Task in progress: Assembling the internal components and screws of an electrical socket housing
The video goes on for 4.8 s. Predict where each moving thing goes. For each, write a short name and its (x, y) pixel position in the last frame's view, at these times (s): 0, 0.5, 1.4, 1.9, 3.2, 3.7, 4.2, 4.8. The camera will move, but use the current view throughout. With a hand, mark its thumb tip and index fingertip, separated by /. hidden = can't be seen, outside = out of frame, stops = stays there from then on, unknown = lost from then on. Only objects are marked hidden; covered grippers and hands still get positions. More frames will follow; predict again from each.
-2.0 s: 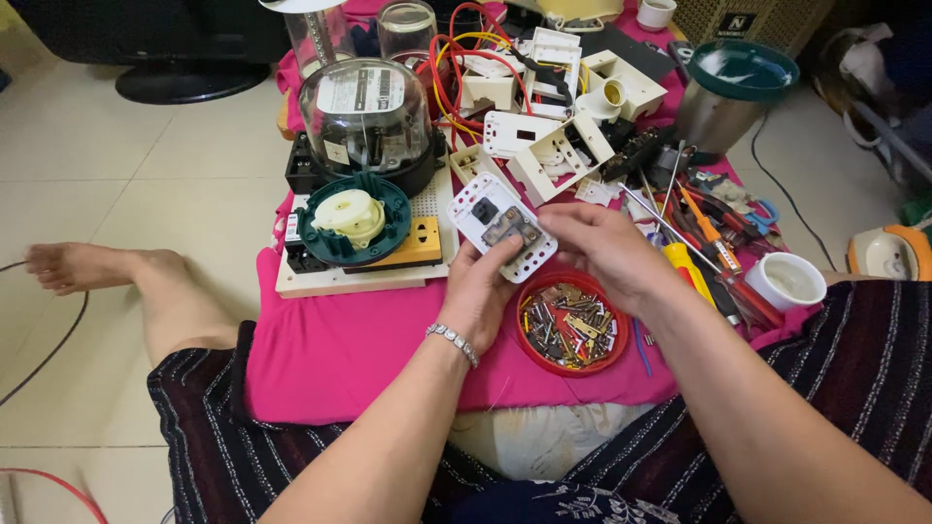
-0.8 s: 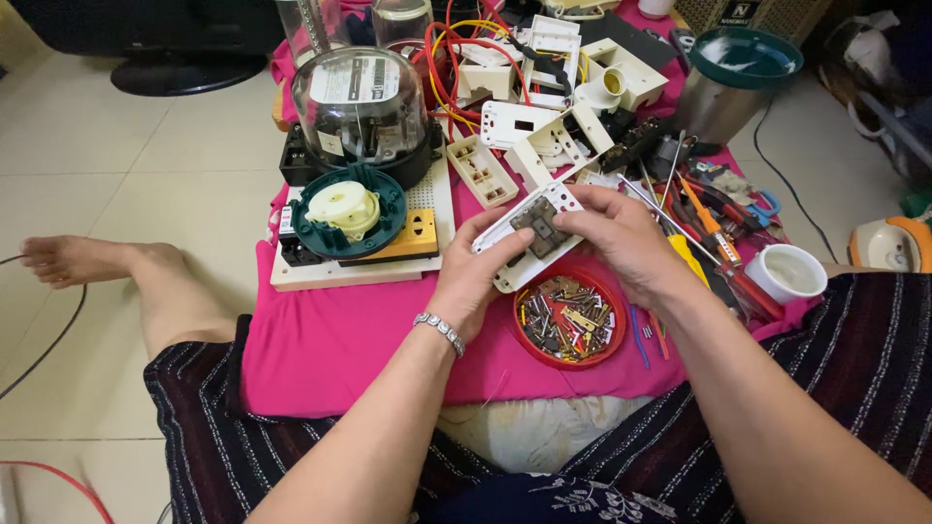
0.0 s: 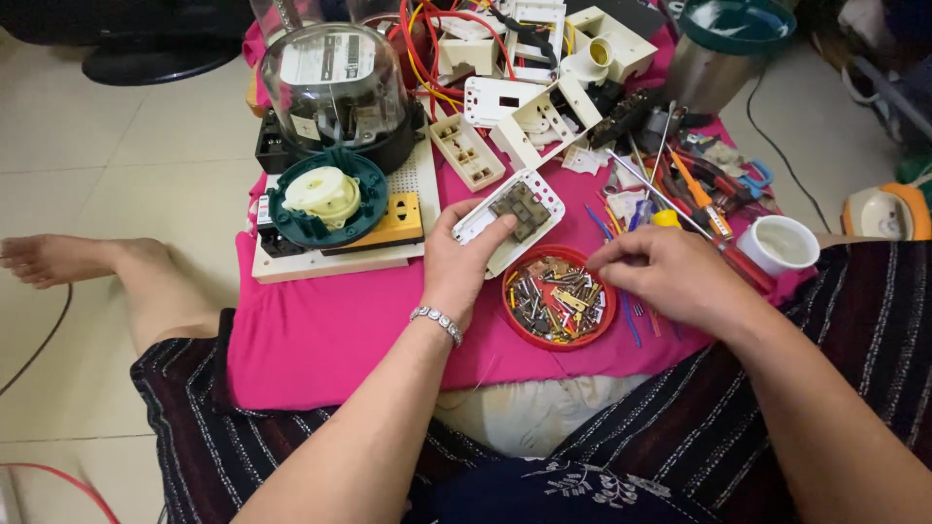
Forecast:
right hand: (603, 282)/(594, 271) (587, 314)/(589, 309) (602, 278)/(592, 274) (605, 280)/(585, 280) (616, 267)/(589, 265) (612, 263)/(582, 257) (613, 272)/(578, 263) (613, 265)/(587, 262)

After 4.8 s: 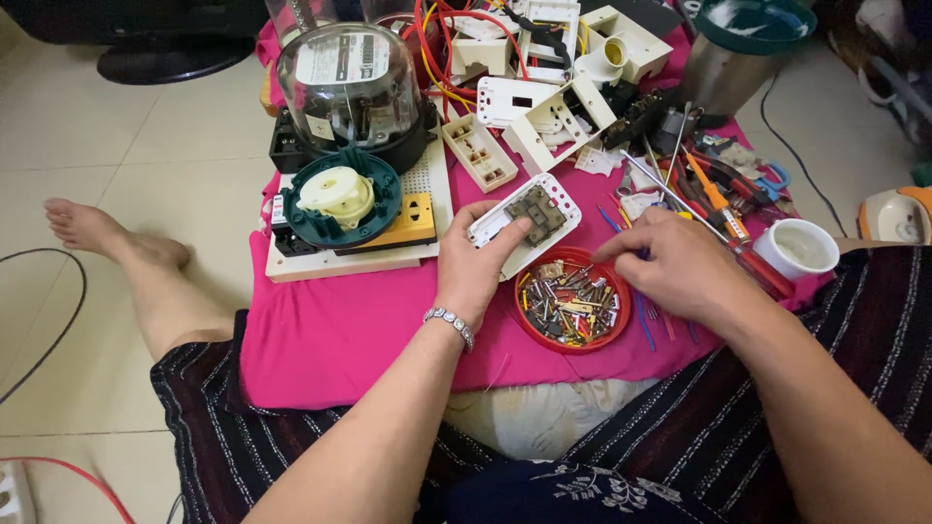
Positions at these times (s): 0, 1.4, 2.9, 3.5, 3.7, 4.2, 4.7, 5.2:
right hand: (628, 266)/(600, 263) (629, 280)/(601, 279) (611, 305)/(583, 308) (605, 308)/(578, 314) (606, 306)/(581, 314) (598, 305)/(573, 315) (591, 304)/(553, 308) (592, 294)/(552, 288)

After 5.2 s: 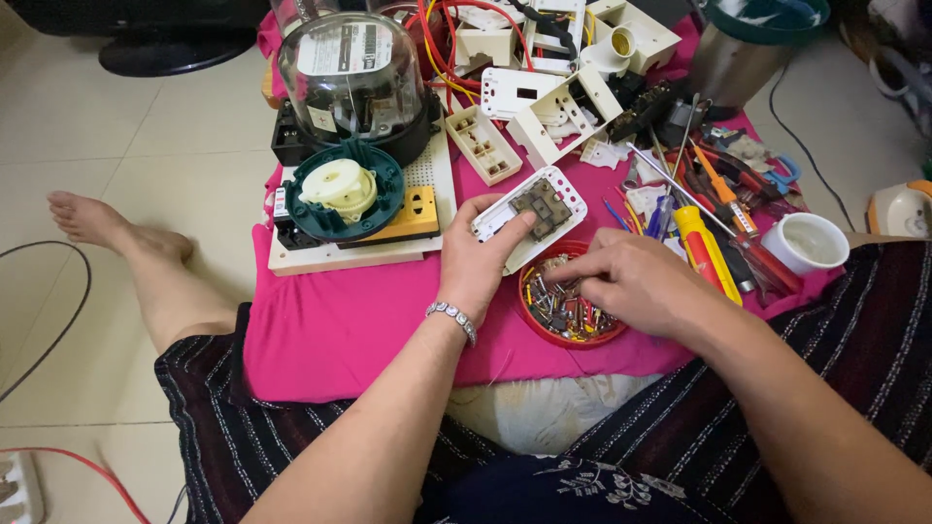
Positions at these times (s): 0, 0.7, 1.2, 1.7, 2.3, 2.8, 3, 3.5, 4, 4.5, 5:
right hand: (595, 286)/(554, 281) (599, 292)/(566, 299) (622, 287)/(591, 296) (638, 286)/(614, 301) (638, 296)/(616, 309) (647, 275)/(627, 291) (642, 285)/(627, 299) (641, 289)/(625, 303) (643, 279)/(625, 298) (650, 271)/(627, 283) (643, 273)/(620, 283)

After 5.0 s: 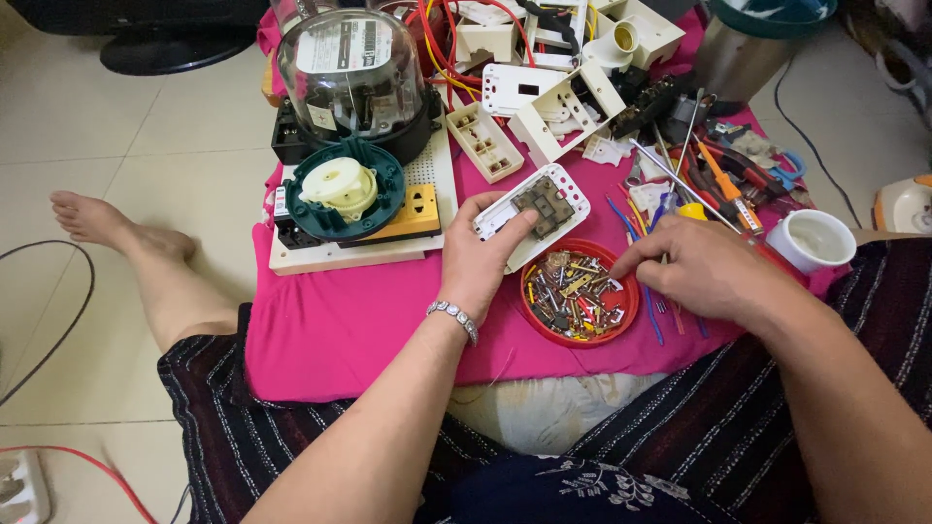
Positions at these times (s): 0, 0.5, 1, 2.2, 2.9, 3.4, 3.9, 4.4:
small metal screw: hidden hidden hidden hidden (596, 216) (561, 196) stops
right hand: (646, 270)/(622, 280) (634, 280)/(621, 285) (633, 291)/(626, 293) (613, 294)/(629, 291) (624, 207)/(611, 201) (567, 198)/(572, 182) (569, 189)/(575, 185) (577, 199)/(578, 199)

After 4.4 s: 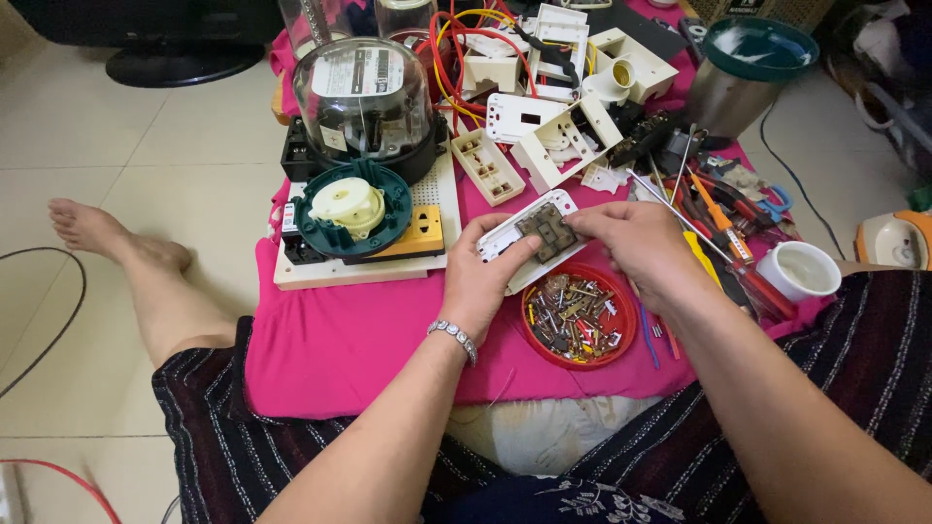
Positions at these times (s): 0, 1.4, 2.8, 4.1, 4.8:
right hand: (580, 226)/(580, 225) (568, 220)/(574, 218) (600, 237)/(599, 218) (617, 323)/(630, 323) (603, 271)/(599, 259)

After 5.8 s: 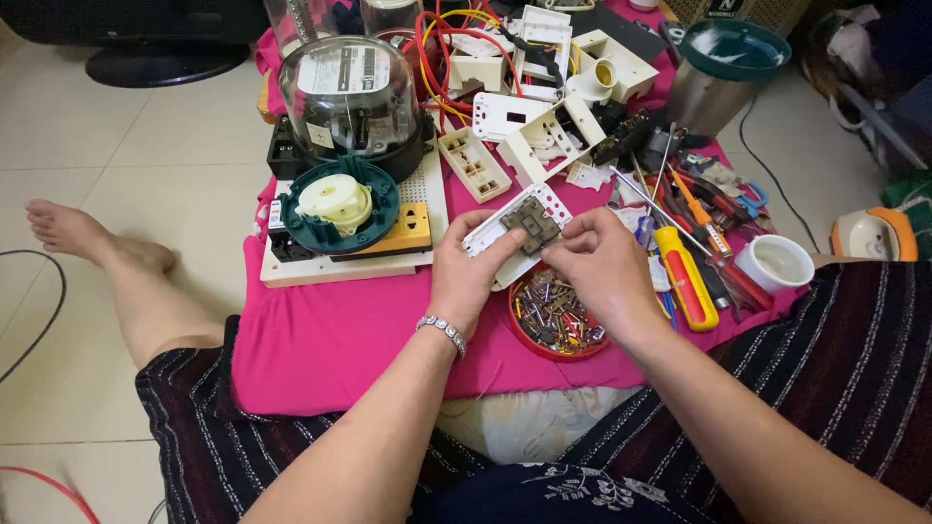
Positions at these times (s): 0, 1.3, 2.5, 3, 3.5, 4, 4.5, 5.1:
right hand: (553, 258)/(567, 239) (510, 288)/(510, 281) (543, 263)/(542, 252) (546, 264)/(550, 248) (549, 259)/(560, 238) (546, 254)/(561, 235) stops

